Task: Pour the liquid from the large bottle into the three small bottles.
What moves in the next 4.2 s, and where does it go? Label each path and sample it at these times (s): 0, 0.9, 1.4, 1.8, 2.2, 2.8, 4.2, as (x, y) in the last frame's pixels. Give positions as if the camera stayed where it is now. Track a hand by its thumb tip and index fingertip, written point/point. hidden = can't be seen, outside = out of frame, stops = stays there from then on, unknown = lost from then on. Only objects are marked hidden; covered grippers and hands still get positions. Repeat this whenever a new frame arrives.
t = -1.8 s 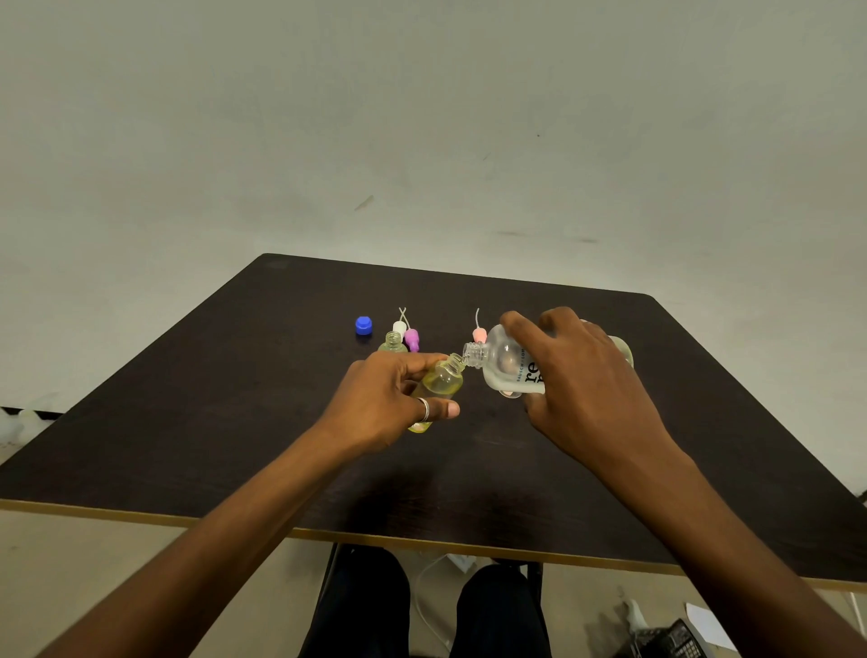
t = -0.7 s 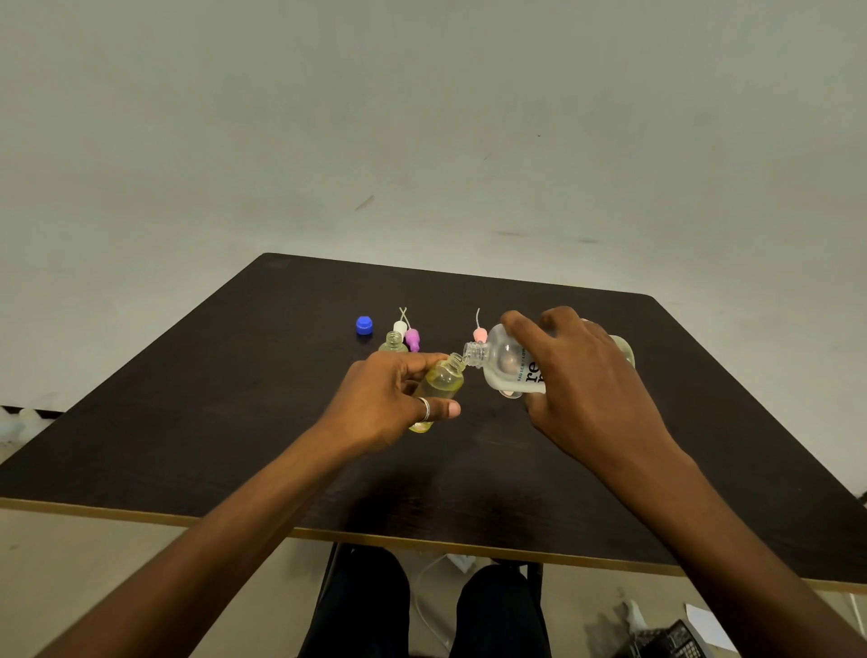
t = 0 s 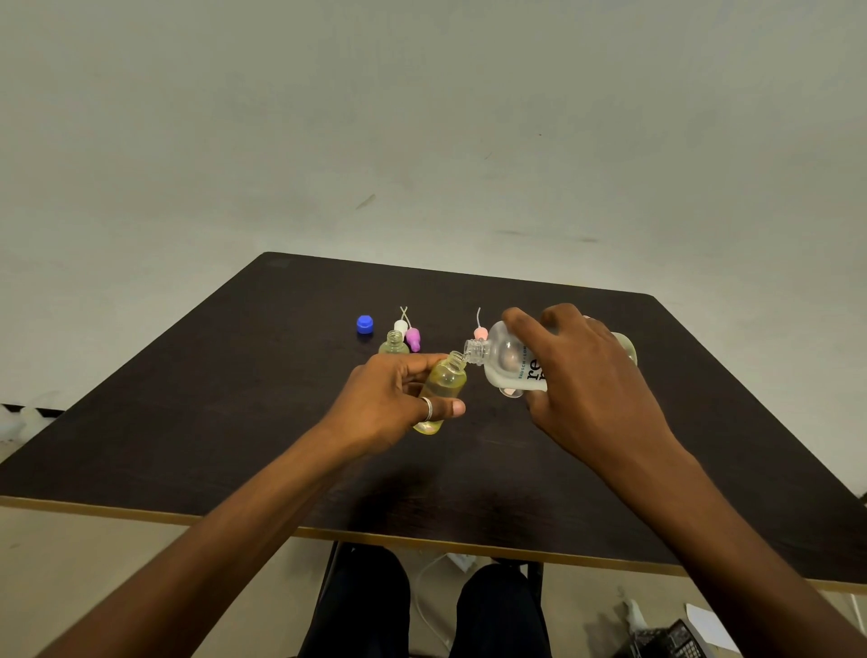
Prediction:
large clear labelled bottle: (542, 357) (542, 356) (542, 356) (532, 359) (546, 365) (576, 349) (606, 333)
small yellow bottle: (442, 391) (443, 393) (443, 392) (446, 385) (441, 377) (463, 370) (466, 370)
small clear bottle: (512, 387) (512, 387) (512, 387) (512, 387) (512, 387) (512, 387) (543, 360)
left hand: (460, 409)/(462, 365) (462, 412)/(463, 366) (463, 411)/(462, 366) (467, 402)/(462, 357) (463, 385)/(454, 346) (483, 376)/(466, 355) (537, 375)/(529, 354)
right hand: (533, 390)/(511, 318) (538, 389)/(512, 319) (534, 388)/(512, 316) (525, 388)/(512, 313) (514, 376)/(536, 311) (544, 351)/(574, 297) (574, 335)/(609, 278)

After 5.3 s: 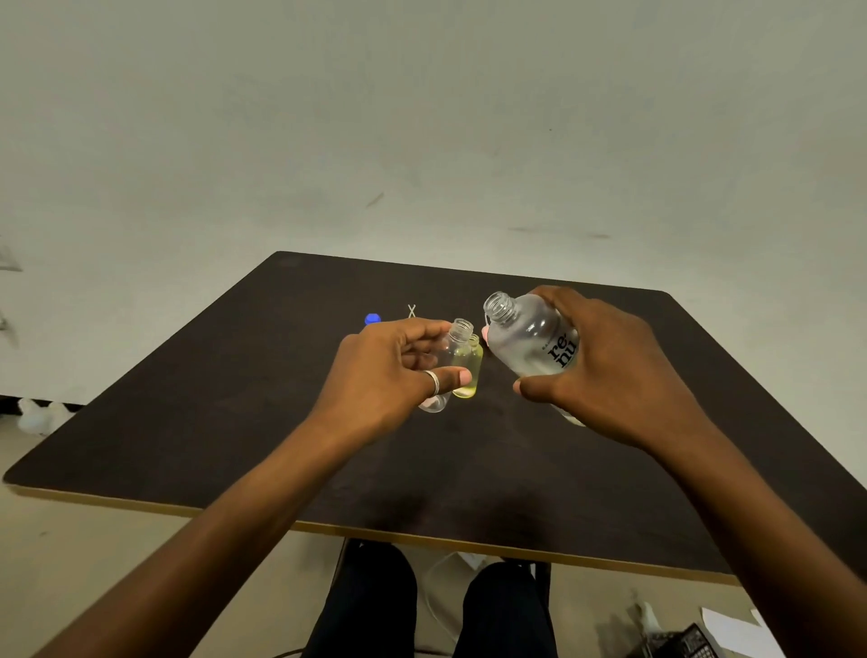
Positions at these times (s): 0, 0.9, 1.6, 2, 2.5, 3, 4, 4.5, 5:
small clear bottle: (446, 365) (449, 372) (448, 370) (448, 375) (447, 380) stops
left hand: (470, 378)/(454, 320) (471, 382)/(458, 324) (467, 381)/(457, 318) (466, 385)/(457, 323) (465, 390)/(458, 329) (465, 391)/(458, 330) stops
right hand: (516, 385)/(525, 301) (531, 385)/(524, 297) (543, 376)/(524, 294) (547, 380)/(524, 293) stops

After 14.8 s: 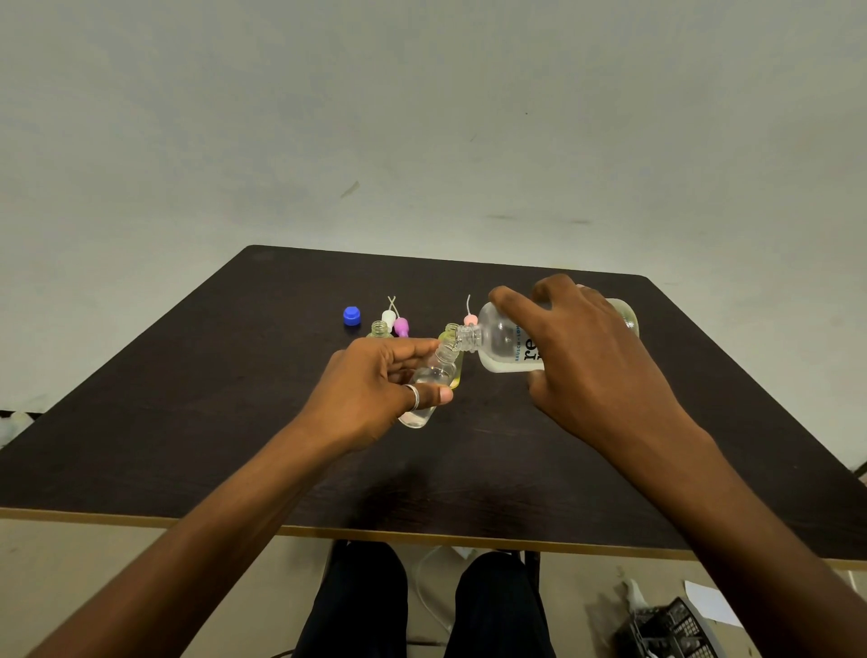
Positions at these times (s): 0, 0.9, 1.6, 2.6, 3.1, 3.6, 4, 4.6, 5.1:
left hand: (448, 394)/(441, 337) (446, 395)/(439, 336) (447, 393)/(438, 335) (449, 396)/(439, 336) (447, 397)/(440, 339) (449, 399)/(441, 342) (449, 399)/(442, 342) (452, 397)/(446, 344) (456, 398)/(457, 344)

